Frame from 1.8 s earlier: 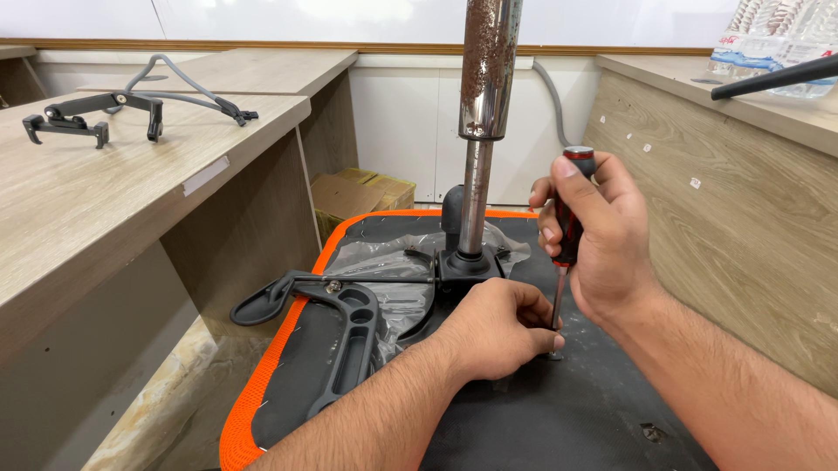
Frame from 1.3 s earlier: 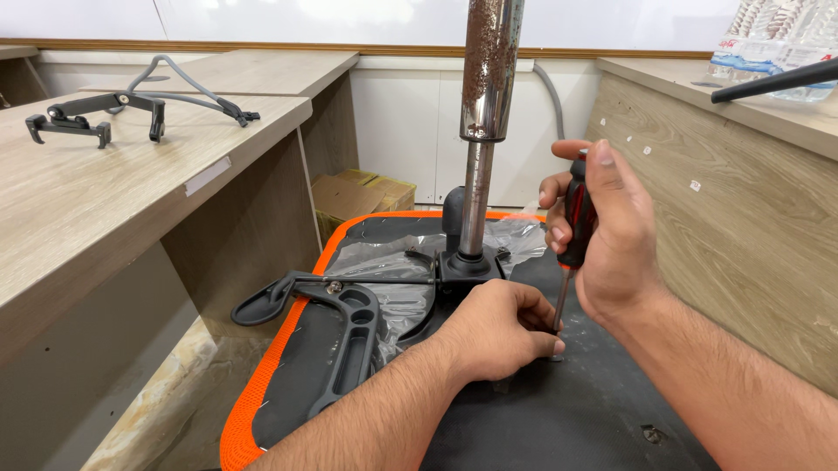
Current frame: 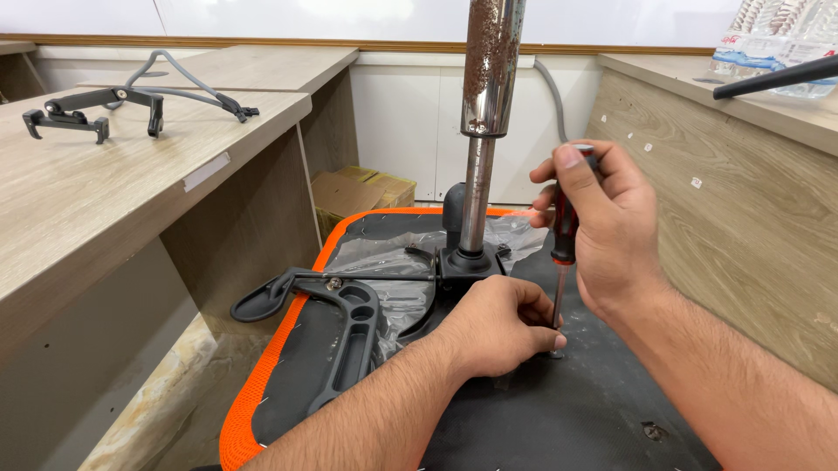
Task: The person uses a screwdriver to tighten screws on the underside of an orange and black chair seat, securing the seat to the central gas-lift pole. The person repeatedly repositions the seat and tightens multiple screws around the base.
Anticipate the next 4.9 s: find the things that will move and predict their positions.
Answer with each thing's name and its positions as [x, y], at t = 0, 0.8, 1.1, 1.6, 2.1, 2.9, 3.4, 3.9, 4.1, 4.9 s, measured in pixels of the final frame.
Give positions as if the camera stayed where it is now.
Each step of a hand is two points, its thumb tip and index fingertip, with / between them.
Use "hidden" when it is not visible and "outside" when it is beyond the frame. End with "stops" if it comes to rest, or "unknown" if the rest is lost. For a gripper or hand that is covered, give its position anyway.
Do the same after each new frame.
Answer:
right hand: [569, 151]/[558, 158] [601, 143]/[554, 156] [568, 146]/[578, 152] [561, 146]/[550, 152] [614, 140]/[547, 153] [557, 204]/[549, 200] [542, 236]/[571, 228] [572, 227]/[561, 234] [562, 232]/[559, 227] [561, 231]/[557, 226]

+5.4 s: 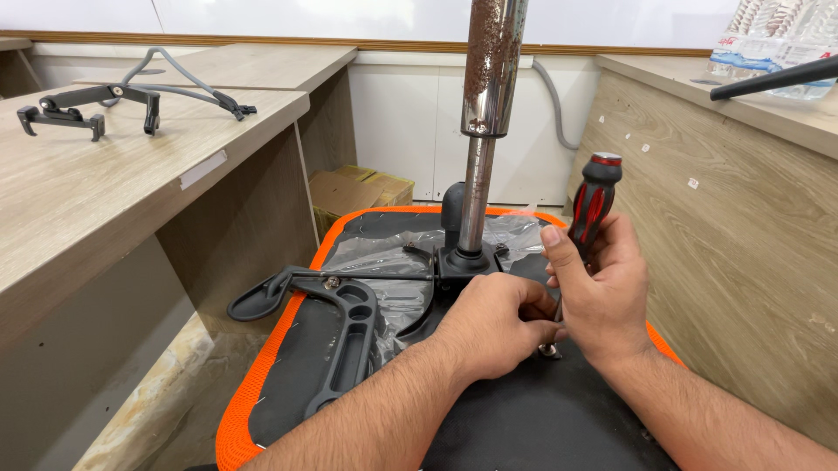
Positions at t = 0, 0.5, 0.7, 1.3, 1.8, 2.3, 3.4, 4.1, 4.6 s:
right hand: [556, 233]/[570, 230] [567, 231]/[563, 222] [559, 230]/[570, 222] [586, 227]/[562, 223] [565, 227]/[561, 228] [559, 228]/[572, 226] [560, 230]/[562, 228] [574, 229]/[561, 217] [553, 235]/[573, 221]

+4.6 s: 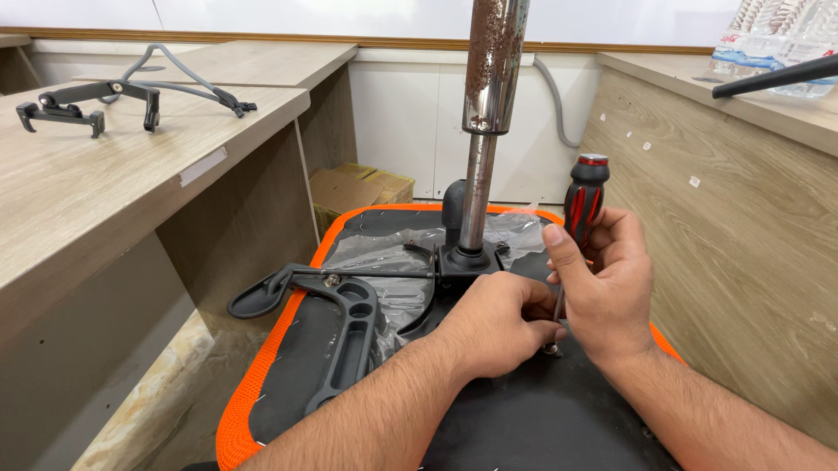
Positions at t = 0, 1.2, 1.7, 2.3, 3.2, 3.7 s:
left hand: [558, 336]/[558, 322] [554, 344]/[547, 330] stops
right hand: [555, 233]/[574, 219] [577, 217]/[570, 225] [583, 224]/[560, 217] [566, 227]/[562, 220] [558, 229]/[563, 224] [556, 231]/[565, 227]

